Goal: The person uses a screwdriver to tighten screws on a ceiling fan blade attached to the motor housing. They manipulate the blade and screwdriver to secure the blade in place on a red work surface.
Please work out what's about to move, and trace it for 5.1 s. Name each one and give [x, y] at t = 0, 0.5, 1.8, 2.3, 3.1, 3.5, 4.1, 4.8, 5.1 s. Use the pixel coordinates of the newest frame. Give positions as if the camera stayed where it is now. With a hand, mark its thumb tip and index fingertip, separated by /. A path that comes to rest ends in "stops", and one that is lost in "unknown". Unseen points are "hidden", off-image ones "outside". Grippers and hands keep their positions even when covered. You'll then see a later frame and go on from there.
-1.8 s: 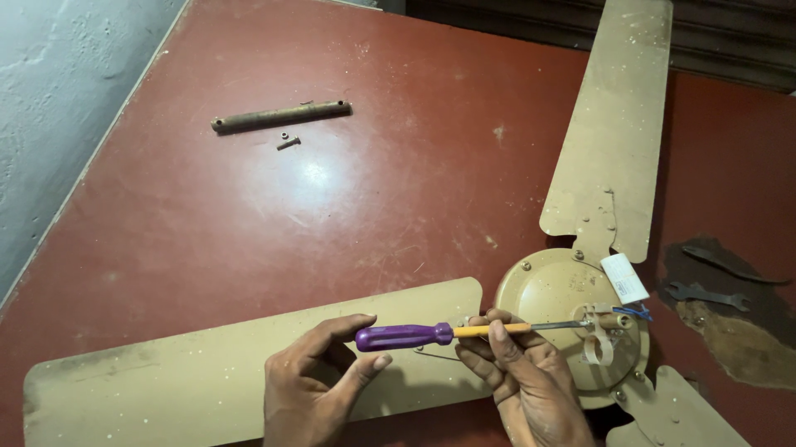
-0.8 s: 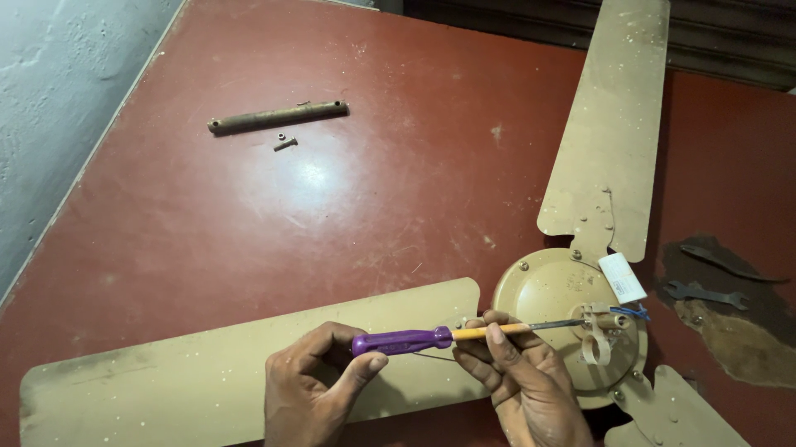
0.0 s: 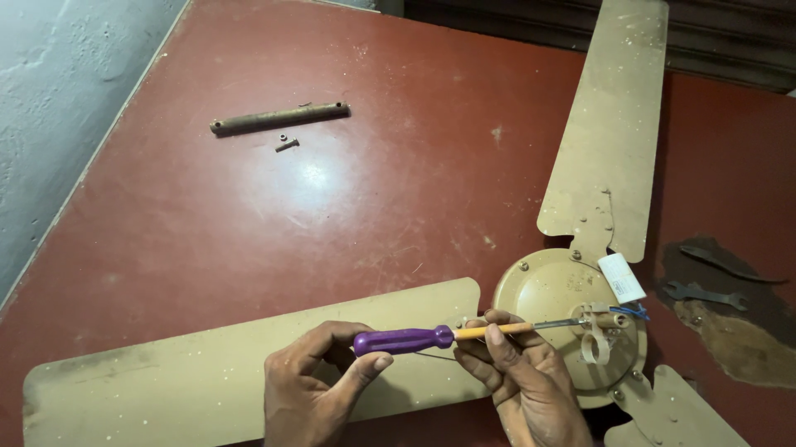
purple-handled screwdriver: [460, 334] [459, 336] [473, 363] [487, 407] [518, 413] [516, 413] [515, 412] [504, 403] [494, 365]
small screw: hidden hidden hidden hidden [589, 314] [589, 314] [586, 314] [516, 297] [427, 258]
left hand: [389, 353]/[374, 331] [390, 348]/[368, 357] [378, 350]/[371, 375] [447, 347]/[444, 333] [591, 326]/[581, 307] [592, 323]/[582, 313] [584, 319]/[574, 310] [513, 301]/[509, 293] [422, 266]/[418, 258]
right hand: [496, 333]/[486, 320] [495, 332]/[484, 322] [514, 351]/[498, 349] [518, 389]/[508, 392] [495, 419]/[495, 413] [493, 423]/[493, 417] [493, 427]/[493, 424] [487, 414]/[485, 411] [489, 377]/[475, 372]

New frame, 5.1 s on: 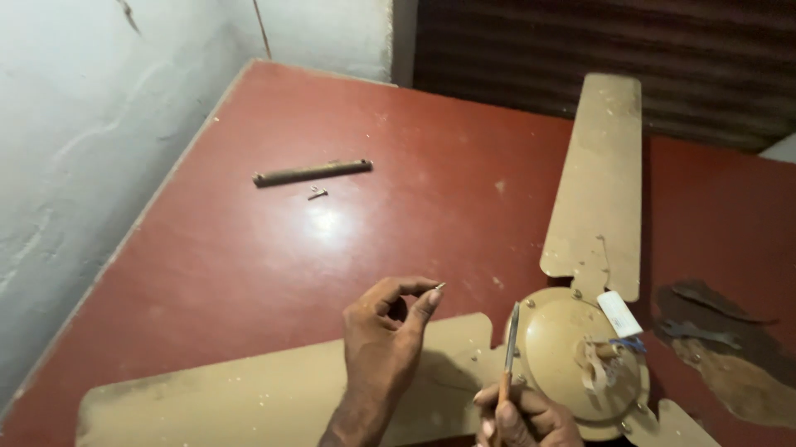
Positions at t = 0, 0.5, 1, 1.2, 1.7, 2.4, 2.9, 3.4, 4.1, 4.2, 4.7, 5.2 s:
purple-handled screwdriver: [504, 395] [413, 238] [357, 216] [358, 219] [361, 224] [391, 232] [478, 322] [639, 430] [672, 371] [673, 368] [669, 367] [665, 372]
small screw: [440, 286] [313, 205] [284, 195] [286, 196] [289, 200] [300, 199] stops
translucent plastic capacitor holder: [593, 369] [593, 369] [593, 369] [593, 369] [593, 369] [593, 369] [593, 369] [593, 369] [585, 355] [585, 354] [579, 344] [571, 330]
left hand: [436, 292]/[432, 286] [308, 208]/[305, 208] [278, 195]/[275, 196] [281, 195]/[274, 197] [283, 198]/[280, 197] [310, 238]/[297, 217] [436, 292]/[425, 265] [565, 392]/[548, 362] [589, 387]/[571, 363] [585, 382]/[571, 363] [572, 365]/[561, 353] [563, 330]/[553, 320]
right hand: [500, 406]/[486, 403] [414, 246]/[411, 237] [358, 222]/[359, 213] [358, 225]/[358, 216] [362, 232]/[362, 225] [391, 239]/[390, 233] [480, 325]/[473, 331] [591, 413]/[595, 407] [624, 371]/[625, 368] [615, 363]/[616, 363] [611, 366]/[623, 370] [605, 368]/[618, 364]

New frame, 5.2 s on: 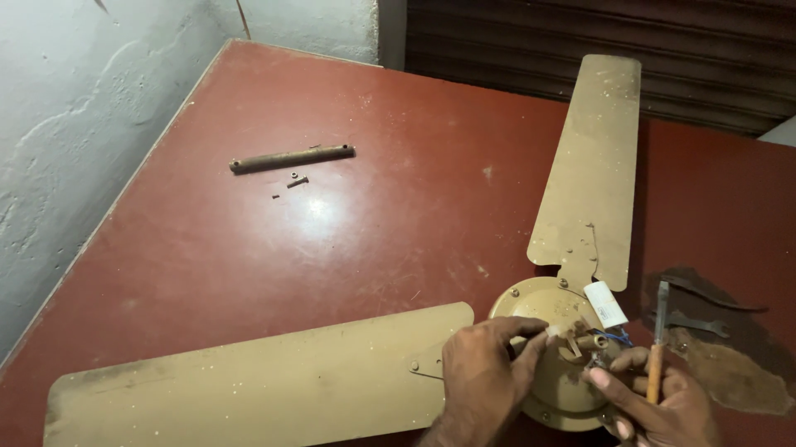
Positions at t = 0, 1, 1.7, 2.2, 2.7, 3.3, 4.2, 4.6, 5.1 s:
purple-handled screwdriver: [654, 375] [651, 343] [663, 351] [657, 359] [656, 359] [662, 357] [662, 357] [660, 357] [672, 357]
translucent plastic capacitor holder: [557, 335] [579, 308] [596, 318] [610, 325] [611, 327] [611, 320] [607, 316] stops
left hand: [550, 336]/[539, 325] [567, 303]/[562, 293] [562, 320]/[556, 297] [562, 320]/[556, 295] [565, 319]/[559, 295] [565, 317]/[560, 293] [567, 317]/[560, 293] [568, 316]/[561, 292] [550, 324]/[548, 295]
right hand: [594, 371]/[607, 366] [600, 338]/[605, 323] [616, 345]/[619, 341] [615, 353]/[623, 324] [616, 353]/[636, 332] [619, 348]/[621, 320] [615, 346]/[614, 335] [616, 344]/[617, 338] [657, 332]/[636, 336]

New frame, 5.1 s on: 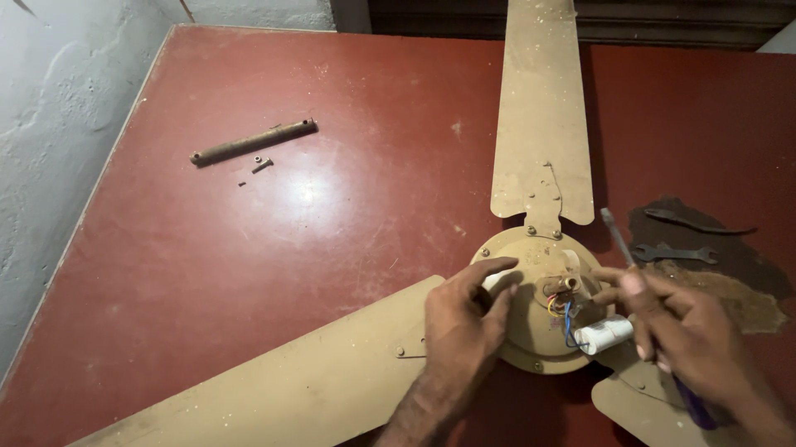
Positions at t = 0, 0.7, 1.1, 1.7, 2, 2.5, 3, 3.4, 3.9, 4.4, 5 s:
purple-handled screwdriver: [647, 304] [594, 397] [575, 389] [598, 333] [603, 350] [622, 338] [590, 331] [575, 350] [541, 353] [526, 389] [524, 366]
beige ceiling fan: [542, 298] [542, 298] [542, 298] [542, 298] [542, 298] [542, 298] [537, 297] [532, 305] [528, 311] [530, 306] [528, 302]
left hand: [515, 288]/[511, 257] [484, 344]/[485, 327] [466, 336]/[471, 337] [453, 349]/[459, 341] [462, 360]/[467, 349] [457, 418]/[461, 433] [410, 369]/[426, 345] [396, 374]/[419, 342] [391, 370]/[405, 340] [389, 355]/[407, 329] [395, 349]/[400, 324]
right hand: [630, 281]/[612, 286] [551, 380]/[557, 380] [552, 400]/[551, 372] [680, 325]/[683, 302] [692, 334]/[684, 307] [692, 343]/[661, 304] [631, 332]/[629, 299] [605, 346]/[607, 305] [567, 336]/[601, 299] [624, 401]/[599, 346] [649, 336]/[603, 322]

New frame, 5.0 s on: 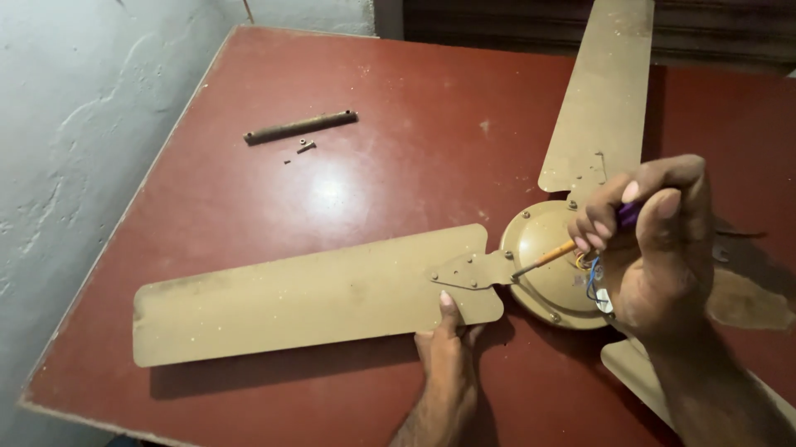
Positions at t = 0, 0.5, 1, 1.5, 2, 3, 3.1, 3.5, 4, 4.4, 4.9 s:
purple-handled screwdriver: [575, 243] [584, 248] [591, 247] [593, 244] [588, 242] [592, 249] [591, 247] [588, 250] [583, 254] [587, 249] [608, 239]
beige ceiling fan: [563, 264] [570, 267] [573, 272] [579, 274] [574, 272] [582, 274] [582, 272] [582, 274] [584, 278] [583, 274] [581, 280]
right hand: [669, 194]/[636, 209] [712, 192]/[629, 222] [703, 171]/[634, 209] [699, 165]/[639, 207] [689, 159]/[646, 208] [694, 149]/[651, 213] [691, 149]/[648, 213] [679, 150]/[649, 214] [661, 159]/[645, 219] [673, 153]/[650, 215] [687, 181]/[624, 192]

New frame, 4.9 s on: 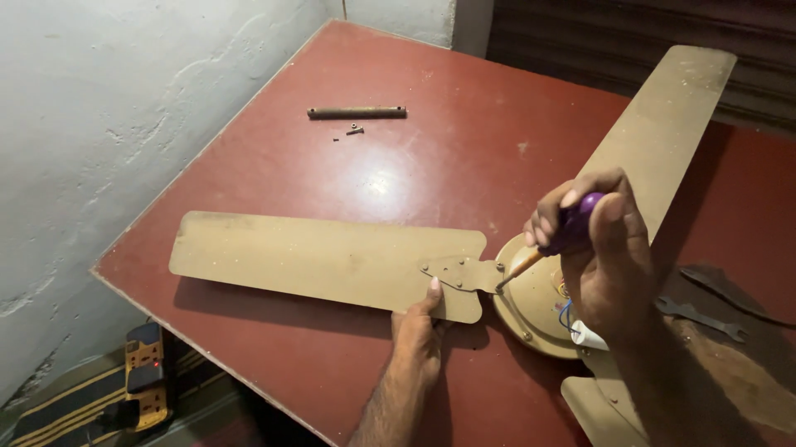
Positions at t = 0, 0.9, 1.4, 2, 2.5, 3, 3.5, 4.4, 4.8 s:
purple-handled screwdriver: [547, 245] [530, 257] [529, 259] [535, 245] [530, 243] [525, 248] [516, 260] stops
right hand: [616, 203]/[574, 208] [606, 188]/[564, 215] [600, 191]/[572, 227] [603, 193]/[558, 198] [589, 196]/[565, 195] [599, 183]/[553, 210] [568, 187]/[551, 227] [571, 199]/[529, 220] [576, 191]/[542, 228]

